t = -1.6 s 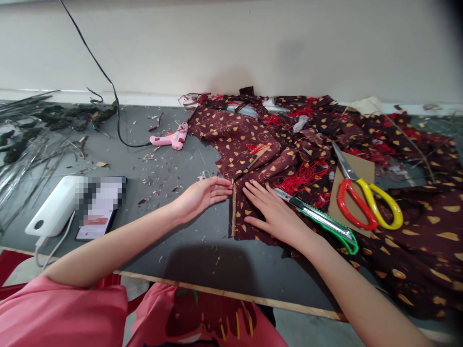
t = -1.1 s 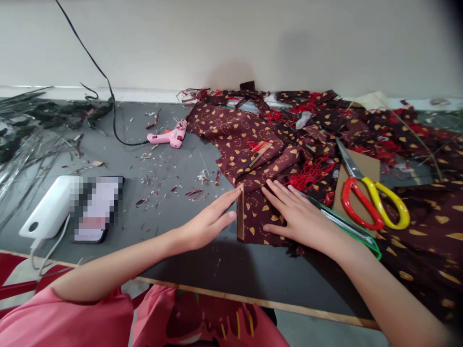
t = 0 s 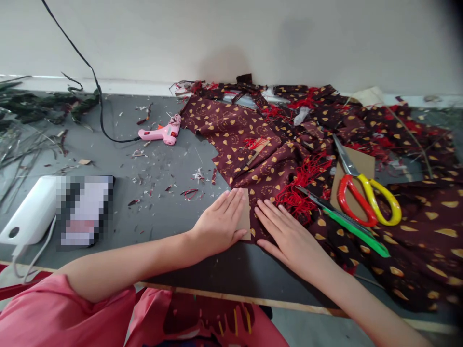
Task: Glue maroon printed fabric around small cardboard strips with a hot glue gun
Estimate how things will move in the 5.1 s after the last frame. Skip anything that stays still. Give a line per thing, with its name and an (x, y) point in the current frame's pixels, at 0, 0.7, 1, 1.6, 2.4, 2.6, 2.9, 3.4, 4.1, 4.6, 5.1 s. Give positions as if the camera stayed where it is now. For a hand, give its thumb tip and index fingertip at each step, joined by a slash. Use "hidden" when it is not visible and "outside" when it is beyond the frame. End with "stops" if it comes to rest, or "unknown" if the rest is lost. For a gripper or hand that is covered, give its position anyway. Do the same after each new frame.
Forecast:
green utility knife: (346, 223) (385, 227) (398, 193) (322, 161) (294, 173) (332, 139) (339, 158) stops
left hand: (247, 230)/(245, 198) (246, 230)/(246, 200) (248, 263)/(245, 223) (249, 256)/(250, 223) (249, 255)/(250, 223) (248, 254)/(250, 223) (247, 252)/(251, 226) (246, 250)/(251, 226) (236, 229)/(241, 227) (229, 212)/(231, 211) (215, 183)/(218, 191)
right hand: (257, 237)/(253, 210) (363, 217)/(380, 212) (382, 176)/(385, 184) (319, 145)/(313, 159) (286, 165)/(284, 168) (313, 153)/(323, 145) (267, 169)/(276, 139) (223, 176)/(224, 154) (285, 149)/(284, 180) (265, 171)/(257, 192) (256, 177)/(251, 193)

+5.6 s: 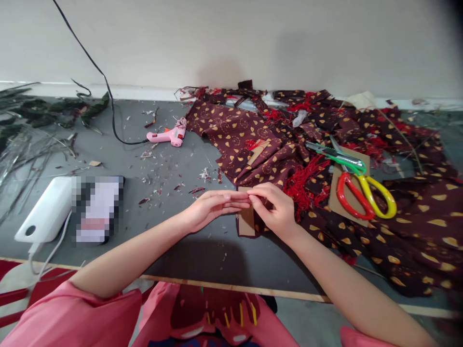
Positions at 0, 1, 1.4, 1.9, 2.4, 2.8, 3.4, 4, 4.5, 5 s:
small cardboard strip: (246, 216) (245, 213) (246, 212) (245, 213) (244, 215) (245, 213) (244, 212) (246, 212) (237, 200) (238, 215)
left hand: (233, 198)/(248, 197) (239, 216)/(252, 213) (234, 212)/(244, 207) (230, 198)/(232, 202) (230, 203)/(232, 205) (224, 189)/(224, 198) (237, 216)/(230, 228) (235, 205)/(235, 207) (204, 248)/(191, 248) (233, 202)/(242, 195)
right hand: (253, 197)/(245, 195) (245, 202)/(240, 202) (263, 182)/(257, 189) (249, 190)/(244, 193) (237, 217)/(234, 225) (247, 193)/(240, 195) (250, 190)/(251, 201) (254, 236)/(244, 209) (241, 225)/(235, 195) (254, 249)/(241, 231)

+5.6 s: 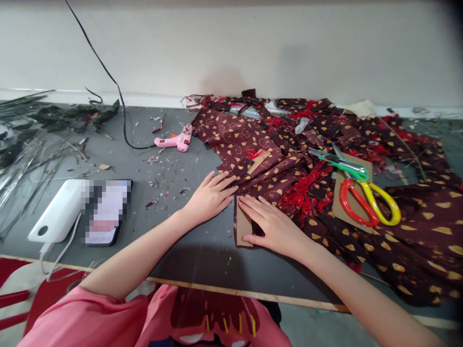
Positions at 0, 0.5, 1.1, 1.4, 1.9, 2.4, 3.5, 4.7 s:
left hand: (233, 196)/(238, 187) (230, 194)/(234, 187) (248, 236)/(254, 191) (247, 236)/(257, 200) (244, 226)/(249, 223) (249, 252)/(248, 245) (246, 222)/(249, 208) (250, 250)/(235, 249)
right hand: (243, 234)/(238, 201) (243, 236)/(238, 201) (246, 232)/(253, 187) (249, 221)/(247, 190) (269, 201)/(268, 212) (257, 212)/(245, 196) (260, 208)/(254, 184) (268, 227)/(267, 225)

